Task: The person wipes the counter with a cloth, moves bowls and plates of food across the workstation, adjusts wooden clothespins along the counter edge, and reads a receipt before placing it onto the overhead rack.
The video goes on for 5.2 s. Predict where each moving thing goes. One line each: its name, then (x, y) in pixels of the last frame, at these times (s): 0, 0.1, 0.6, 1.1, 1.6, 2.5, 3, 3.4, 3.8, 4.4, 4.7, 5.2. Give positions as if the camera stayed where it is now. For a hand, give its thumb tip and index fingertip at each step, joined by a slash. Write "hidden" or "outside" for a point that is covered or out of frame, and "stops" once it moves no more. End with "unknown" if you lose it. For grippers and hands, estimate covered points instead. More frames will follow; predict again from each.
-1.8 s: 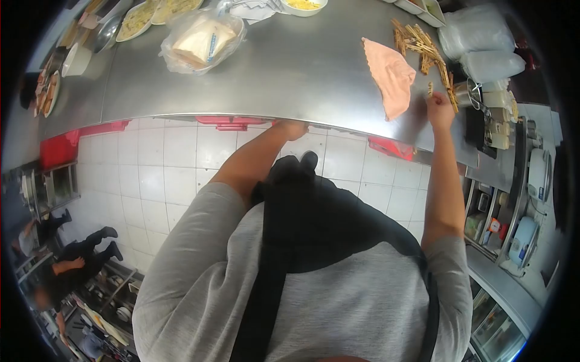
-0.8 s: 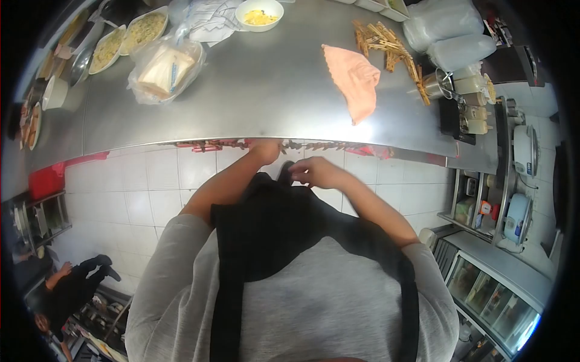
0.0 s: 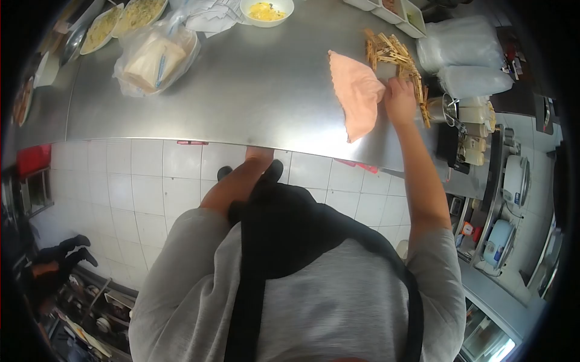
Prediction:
wooden clothespin: (402, 73) (399, 79) (331, 160) (316, 228) hidden hidden hidden hidden hidden hidden hidden hidden
wooden clothespin: (426, 118) (426, 118) (426, 118) (426, 118) (426, 118) (426, 118) (426, 118) (423, 117) (420, 131) (279, 185) (237, 190) (223, 180)
string lined with clothespins: (281, 154) (281, 154) (280, 156) (297, 156) (312, 155) hidden hidden hidden (250, 140) (234, 140) (234, 152) (231, 152)
left hand: (270, 147)/(269, 140) (268, 144)/(265, 139) (267, 161)/(273, 162) (276, 151)/(270, 143) (299, 153)/(294, 150) (299, 156)/(298, 149) (304, 149)/(303, 141) (298, 146)/(300, 138) (218, 148)/(222, 136) (216, 150)/(223, 139) (219, 148)/(227, 143) (216, 153)/(217, 151)
right hand: (389, 87)/(389, 82) (388, 94)/(387, 91) (341, 169)/(336, 158) (315, 235)/(315, 226) (332, 252)/(331, 244) (315, 171)/(306, 166) (400, 112)/(407, 103) (424, 122)/(428, 122) (418, 137)/(424, 135) (284, 198)/(283, 192) (242, 200)/(242, 197) (226, 191)/(228, 190)

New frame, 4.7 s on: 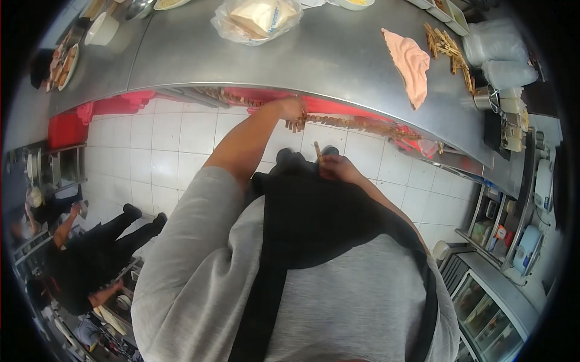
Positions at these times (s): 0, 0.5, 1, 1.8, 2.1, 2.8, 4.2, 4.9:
wooden clothespin: (318, 152) (307, 140) (302, 131) hidden hidden hidden hidden hidden
wooden clothespin: hidden hidden hidden (443, 61) (445, 83) (448, 102) hidden hidden
string lined with clothespins: (313, 119) (312, 117) (320, 119) (324, 112) hidden hidden (366, 127) (312, 110)
left hand: (298, 113)/(305, 111) (296, 116)/(297, 116) (300, 117)/(306, 113) (299, 107)/(298, 103) (311, 105)/(308, 101) (363, 118)/(360, 118) (363, 125)/(358, 121) (285, 107)/(290, 100)
right hand: (322, 162)/(320, 161) (310, 151)/(309, 151) (299, 133)/(305, 131) (444, 67)/(445, 62) (448, 82)/(452, 71) (456, 107)/(458, 97) (376, 156)/(369, 151) (432, 50)/(431, 45)

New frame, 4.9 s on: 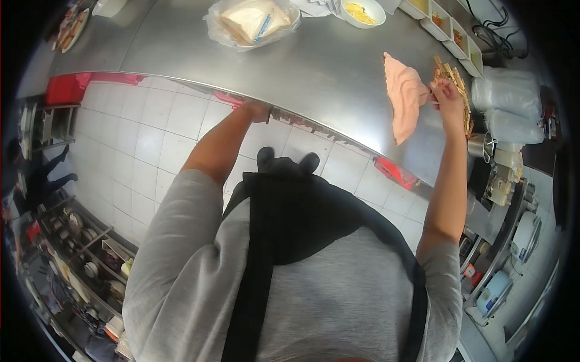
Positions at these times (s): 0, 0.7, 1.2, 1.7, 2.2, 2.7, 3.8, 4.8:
wooden clothespin: (434, 89) (296, 173) (285, 166) (280, 134) hidden hidden hidden hidden
wooden clothespin: hidden hidden hidden hidden hidden (455, 103) (439, 147) (309, 136)
string lined with clothespins: (295, 121) (292, 124) (305, 119) (299, 127) (312, 129) (309, 131) (314, 127) (318, 137)
left hand: (267, 113)/(274, 107) (256, 118)/(268, 115) (281, 114)/(283, 109) (275, 121)/(284, 119) (283, 116)/(283, 112) (285, 115)/(289, 109) (304, 129)/(303, 125) (307, 135)/(310, 128)
right hand: (433, 87)/(434, 81) (296, 184)/(298, 178) (285, 178)/(287, 172) (275, 142)/(275, 144) (281, 172)/(280, 163) (451, 107)/(456, 107) (442, 158)/(446, 152) (297, 173)/(299, 164)

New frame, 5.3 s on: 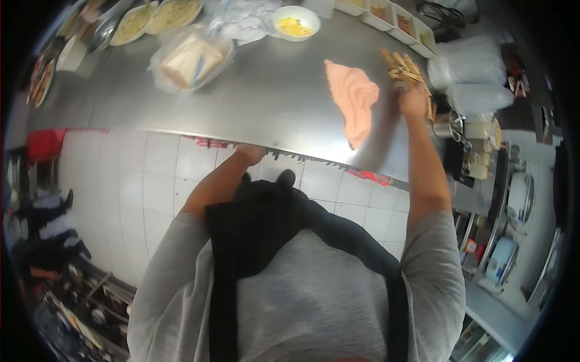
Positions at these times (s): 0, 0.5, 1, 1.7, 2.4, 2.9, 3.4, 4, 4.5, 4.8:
wooden clothespin: (402, 84) (397, 112) (278, 222) (232, 190) (199, 166) (188, 152) (177, 147) hidden hidden hidden
string lined with clothespins: (285, 155) (241, 137) (241, 137) (237, 136) (237, 130) (224, 127) (230, 135) (249, 142) stops
left hand: (270, 142)/(270, 138) (182, 155)/(183, 133) (151, 120)/(152, 118) (176, 126)/(177, 133) (192, 133)/(188, 120) (183, 132)/(181, 122) (177, 142)/(176, 132) (184, 211)/(174, 198) (72, 137)/(70, 137) (98, 81)/(98, 79)
right hand: (405, 89)/(404, 79) (405, 119)/(403, 110) (288, 230)/(281, 222) (268, 236)/(260, 230) (204, 179)/(204, 173) (189, 163)/(193, 160) (175, 151)/(177, 149) (246, 179)/(243, 173) (269, 123)/(269, 112) (269, 123)/(269, 112)

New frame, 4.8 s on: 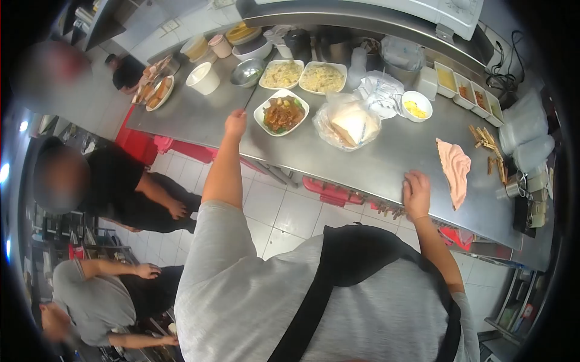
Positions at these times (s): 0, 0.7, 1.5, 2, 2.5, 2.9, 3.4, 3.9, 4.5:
white square dish of meat and broccoli: (281, 113) (284, 115) (267, 152) (361, 179) (467, 208) (485, 220) (512, 279) (536, 240) (549, 202)
left hand: (245, 113)/(242, 112) (247, 115)/(241, 111) (251, 172)/(254, 166) (337, 203)/(340, 190) (457, 224)/(457, 213) (481, 228)/(479, 220) (460, 187)/(464, 177) (469, 194)/(470, 181) (475, 212)/(479, 197)
right hand: (407, 184)/(408, 176) (406, 186)/(408, 178) (408, 189)/(410, 182) (408, 230)/(404, 206) (484, 240)/(483, 225) (493, 251)/(493, 239) (508, 299)/(509, 291) (535, 252)/(535, 247) unknown

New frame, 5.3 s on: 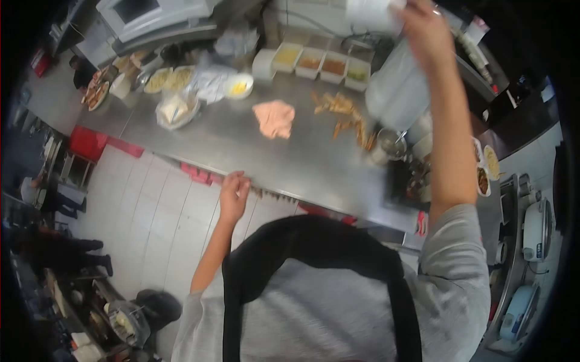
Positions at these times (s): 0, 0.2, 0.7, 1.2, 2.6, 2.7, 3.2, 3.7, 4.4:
white paper receipt: (373, 13) (321, 147) (318, 161) (318, 161) outside outside hidden hidden hidden
left hand: (248, 185)/(245, 179) (241, 180)/(240, 177) (299, 173)/(303, 164) (297, 171)/(300, 161) (260, 157)/(256, 144) (260, 156)/(254, 144) (255, 155)/(248, 145) stops
right hand: (401, 9)/outside (327, 154)/(327, 142) (323, 169)/(326, 157) (323, 169)/(325, 157) outside unknown

